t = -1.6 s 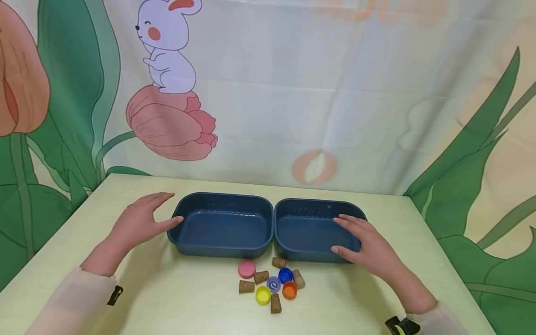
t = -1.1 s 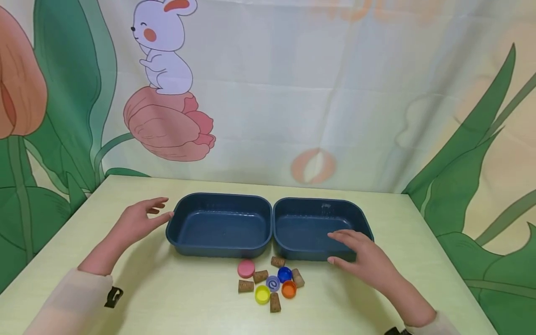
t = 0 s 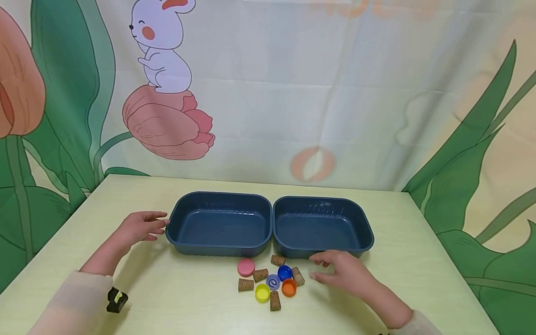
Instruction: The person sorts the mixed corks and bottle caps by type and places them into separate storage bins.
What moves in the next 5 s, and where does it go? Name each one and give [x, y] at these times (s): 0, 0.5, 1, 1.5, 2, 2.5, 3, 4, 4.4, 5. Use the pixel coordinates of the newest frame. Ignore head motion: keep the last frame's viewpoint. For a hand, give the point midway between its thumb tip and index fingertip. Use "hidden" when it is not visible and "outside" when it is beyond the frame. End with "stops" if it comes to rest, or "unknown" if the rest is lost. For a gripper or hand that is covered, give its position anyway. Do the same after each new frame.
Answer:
pale brown cork: [298, 276] [298, 276] [298, 276] [299, 275] [299, 275] [299, 274] [302, 275] [313, 266] [317, 263] [321, 250]
right hand: [300, 257] [295, 263] [292, 265] [290, 266] [291, 268] [291, 268] [296, 266] [305, 258] [307, 256] [312, 243]

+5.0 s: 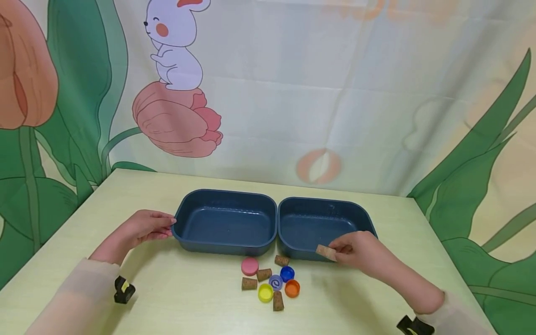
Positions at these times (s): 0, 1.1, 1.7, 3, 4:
pale brown cork: [326, 252] [320, 213] [313, 188] [277, 172] [260, 167]
right hand: [317, 245] [310, 210] [304, 188] [272, 174] [258, 167]

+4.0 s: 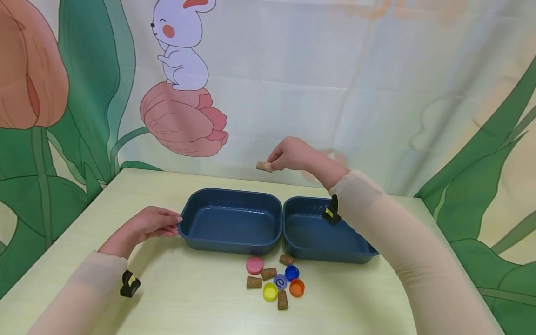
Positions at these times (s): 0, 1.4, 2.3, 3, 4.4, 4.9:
pale brown cork: [265, 167] [236, 186] [234, 201] [234, 210] [234, 219] [234, 219]
right hand: [263, 166] [238, 183] [236, 196] [236, 204] [235, 212] [236, 214]

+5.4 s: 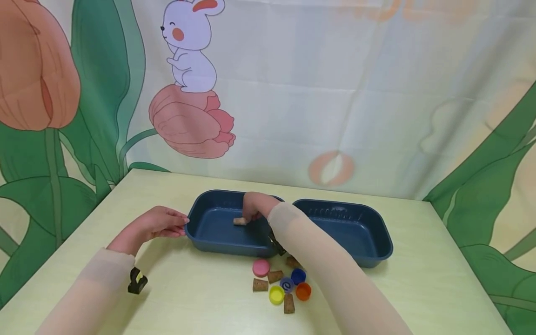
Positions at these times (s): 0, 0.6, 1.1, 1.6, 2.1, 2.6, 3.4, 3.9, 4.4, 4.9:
right hand: [242, 214] [244, 202] [250, 191] [258, 195] [267, 206] [284, 228] [298, 270] [299, 280] stops

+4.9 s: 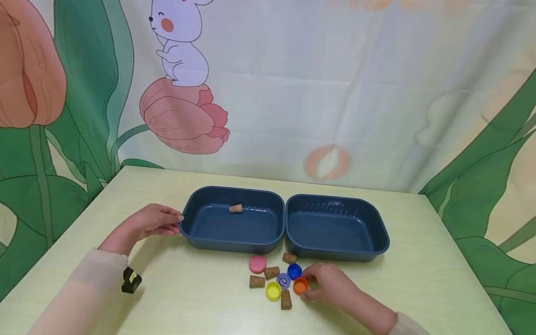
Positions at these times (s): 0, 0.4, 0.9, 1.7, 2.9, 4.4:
orange bottle cap: [301, 287] [303, 286] [310, 283] [323, 257] [331, 216] [318, 198]
right hand: [292, 276] [294, 276] [302, 272] [312, 251] [318, 213] [307, 194]

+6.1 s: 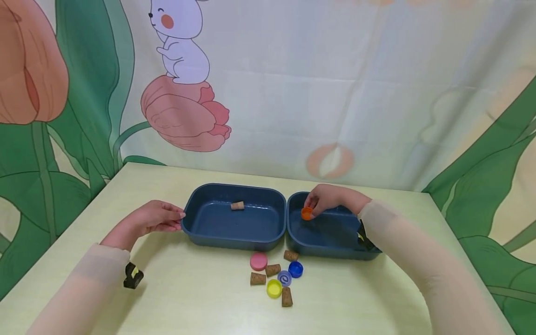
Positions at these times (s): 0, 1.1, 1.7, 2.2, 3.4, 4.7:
orange bottle cap: [307, 214] [303, 226] [305, 222] [306, 220] [303, 224] [303, 224]
right hand: [298, 208] [294, 216] [296, 215] [296, 213] [304, 209] [325, 194]

